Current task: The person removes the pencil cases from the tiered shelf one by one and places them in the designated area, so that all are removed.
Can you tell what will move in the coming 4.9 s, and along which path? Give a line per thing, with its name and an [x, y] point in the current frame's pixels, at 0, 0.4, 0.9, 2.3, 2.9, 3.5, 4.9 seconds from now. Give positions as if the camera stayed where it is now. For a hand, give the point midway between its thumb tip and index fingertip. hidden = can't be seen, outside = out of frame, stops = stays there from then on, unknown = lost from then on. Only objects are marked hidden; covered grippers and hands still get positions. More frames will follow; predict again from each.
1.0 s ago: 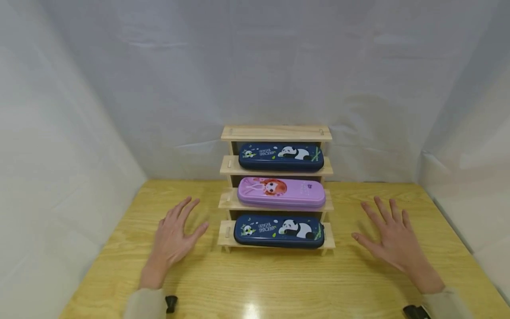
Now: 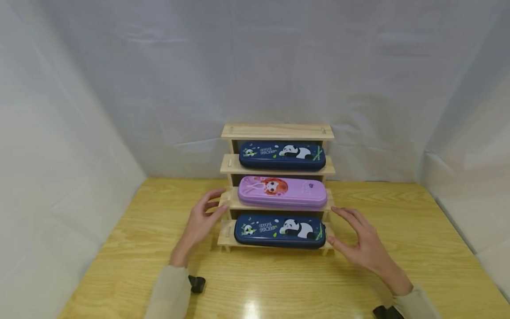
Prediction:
navy panda pencil case: [280, 230] [280, 230] [280, 230] [321, 234] [344, 230] [373, 232] [372, 204]
right hand: [322, 222] [314, 228] [301, 232] [338, 229] [361, 228] [392, 228] [380, 210]

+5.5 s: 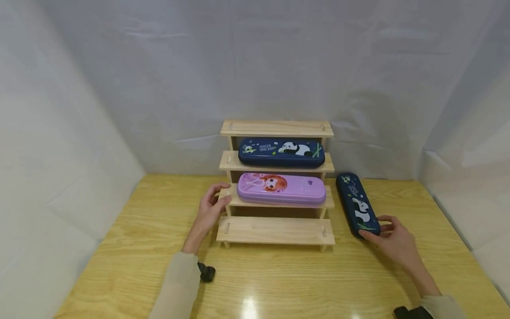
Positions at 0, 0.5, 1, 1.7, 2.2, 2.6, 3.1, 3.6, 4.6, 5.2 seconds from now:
purple cartoon girl pencil case: [281, 188] [281, 188] [281, 188] [282, 188] [284, 192] [292, 198] [307, 202] [325, 204] [364, 204] [384, 202]
right hand: [360, 222] [360, 208] [334, 197] [306, 189] [302, 194] [310, 202] [326, 209] [344, 214] [381, 219] [399, 220]

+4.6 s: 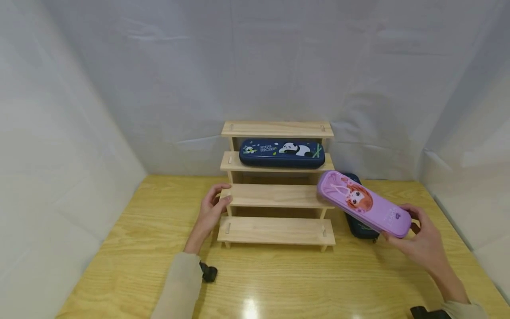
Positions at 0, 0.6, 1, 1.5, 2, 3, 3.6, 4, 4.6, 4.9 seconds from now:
purple cartoon girl pencil case: [364, 204] [384, 202] [399, 199] [401, 204] [399, 204] [390, 204] stops
right hand: [381, 219] [399, 220] [408, 218] [408, 218] [403, 216] [393, 216] [367, 196] [351, 186] [334, 173] [326, 167]

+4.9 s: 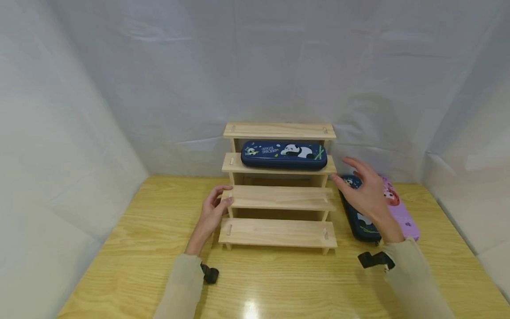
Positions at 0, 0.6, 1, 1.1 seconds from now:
right hand: [328, 169] [310, 160] stops

